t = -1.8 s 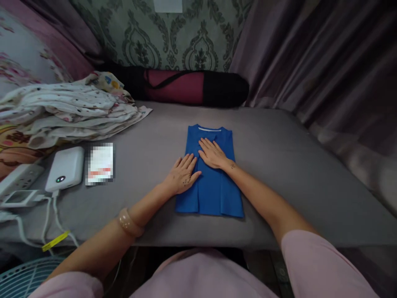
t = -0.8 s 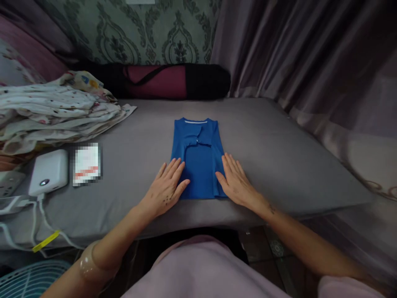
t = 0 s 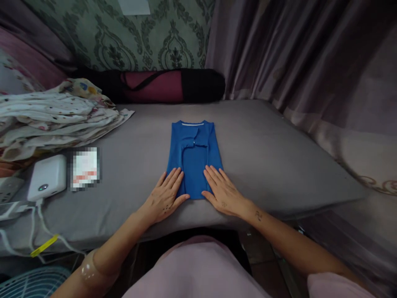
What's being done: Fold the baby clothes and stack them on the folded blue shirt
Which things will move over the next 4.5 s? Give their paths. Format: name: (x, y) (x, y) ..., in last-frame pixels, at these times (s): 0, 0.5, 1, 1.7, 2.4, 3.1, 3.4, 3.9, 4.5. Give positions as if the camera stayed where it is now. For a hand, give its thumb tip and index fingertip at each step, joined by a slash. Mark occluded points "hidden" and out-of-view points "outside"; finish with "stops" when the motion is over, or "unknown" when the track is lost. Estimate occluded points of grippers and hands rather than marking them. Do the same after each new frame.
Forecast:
blue shirt: (195, 160) (195, 160) (193, 155) (195, 148) stops
left hand: (189, 197)/(186, 173) (175, 203)/(181, 194) (176, 189)/(181, 188) (181, 150)/(183, 151) (191, 169)/(188, 156) (181, 164)/(179, 154) (181, 163)/(179, 154) (178, 163)/(178, 155) (155, 154)/(159, 146)
right hand: (203, 193)/(203, 171) (221, 199)/(213, 192) (224, 186)/(214, 188) (213, 151)/(210, 153) (200, 171)/(195, 160) (197, 152)/(200, 142) (197, 152)/(200, 142) (182, 154)/(184, 143) (166, 157)/(167, 146)

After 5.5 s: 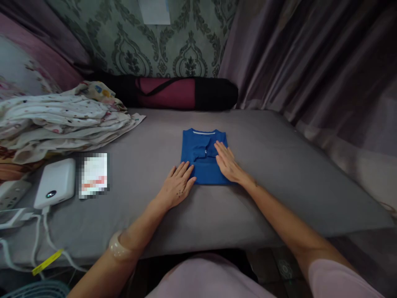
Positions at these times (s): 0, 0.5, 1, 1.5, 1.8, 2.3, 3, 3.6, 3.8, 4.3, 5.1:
blue shirt: (206, 157) (206, 157) (208, 156) (209, 156) (210, 164) (210, 182) (206, 163) stops
left hand: (195, 180)/(193, 167) (197, 186)/(195, 171) (197, 182)/(197, 177) (185, 177)/(194, 169) (182, 187)/(195, 177) (177, 209)/(187, 201) (186, 150)/(186, 152) (187, 150)/(184, 149) (199, 157)/(198, 152) (201, 160)/(191, 149) (192, 164)/(186, 153)
right hand: (215, 159)/(212, 146) (215, 165)/(214, 152) (217, 185)/(214, 168) (232, 176)/(220, 168) (240, 185)/(225, 177) (247, 209)/(231, 202) (228, 150)/(226, 153) (229, 150)/(227, 151) (208, 158)/(205, 150) (209, 157)/(213, 148) (214, 159)/(217, 149)

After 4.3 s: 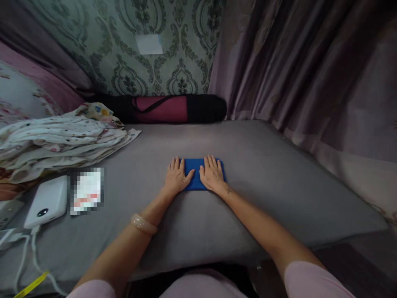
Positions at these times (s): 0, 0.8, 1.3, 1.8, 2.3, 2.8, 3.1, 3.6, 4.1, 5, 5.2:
left hand: (193, 170)/(184, 160) (185, 175)/(179, 164) (180, 175)/(177, 165) (167, 168)/(170, 164) (160, 168)/(165, 162) (176, 171)/(177, 163) (183, 177)/(182, 166) (190, 175)/(186, 162) (183, 161)/(183, 159) (186, 162)/(183, 155) (181, 165)/(183, 156)
right hand: (201, 167)/(205, 158) (206, 168)/(209, 159) (196, 170)/(196, 161) (179, 169)/(181, 159) (167, 170)/(171, 159) (186, 166)/(189, 156) (197, 167)/(201, 159) (209, 166)/(214, 157) (218, 161)/(219, 159) (218, 164)/(215, 160) (228, 169)/(223, 164)

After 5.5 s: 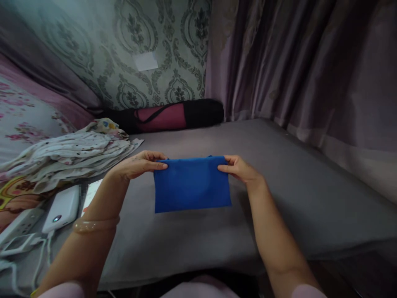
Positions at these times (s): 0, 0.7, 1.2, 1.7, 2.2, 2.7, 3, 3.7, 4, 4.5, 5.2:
blue shirt: (192, 184) (195, 171) (192, 171) stops
left hand: (167, 166)/(170, 164) (170, 182)/(178, 181) (177, 181)/(179, 172) (174, 179)/(176, 175) (172, 179)/(176, 174) (158, 175)/(162, 169) (158, 175)/(162, 169) (173, 181)/(178, 176) (174, 180)/(179, 176) (172, 169)/(170, 169) (180, 164)/(176, 165)
right hand: (218, 168)/(213, 163) (222, 173)/(215, 178) (197, 164)/(199, 156) (189, 163)/(193, 154) (181, 163)/(184, 157) (171, 168)/(175, 158) (168, 171)/(172, 161) (191, 165)/(197, 158) (199, 167)/(205, 159) (222, 165)/(220, 169) (211, 165)/(211, 167)

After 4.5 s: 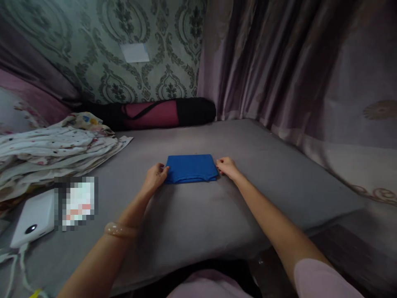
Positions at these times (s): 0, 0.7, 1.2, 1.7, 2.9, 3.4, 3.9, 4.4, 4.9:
blue shirt: (192, 168) (195, 168) (252, 158) (292, 154) (263, 150) stops
left hand: (169, 167)/(166, 167) (176, 161)/(172, 163) (228, 150)/(225, 147) (268, 163)/(271, 152) (186, 172)/(184, 163) (189, 169)/(186, 160) (188, 170)/(186, 161) (50, 147)/(57, 145) unknown
right hand: (217, 161)/(216, 165) (208, 161)/(208, 163) (256, 160)/(253, 155) (308, 157)/(298, 149) (266, 153)/(265, 149) unknown

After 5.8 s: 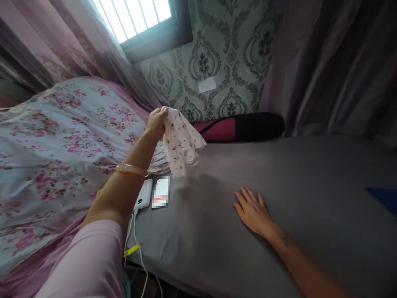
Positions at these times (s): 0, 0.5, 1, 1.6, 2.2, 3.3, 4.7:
white printed baby top: (181, 141) (220, 144) (243, 173) (253, 180) (254, 193) (254, 192) (244, 178)
left hand: (169, 108)/(168, 110) (220, 118)/(212, 104) (257, 144)/(240, 134) (255, 162)/(235, 148) (251, 172)/(241, 167) (231, 183)/(229, 175) (209, 137)/(208, 140)
right hand: (236, 203)/(235, 193) (247, 193)/(244, 184) (241, 198)/(240, 180) (276, 183)/(281, 182) (268, 191)/(259, 183) (279, 182)/(274, 187) (288, 149)/(280, 151)

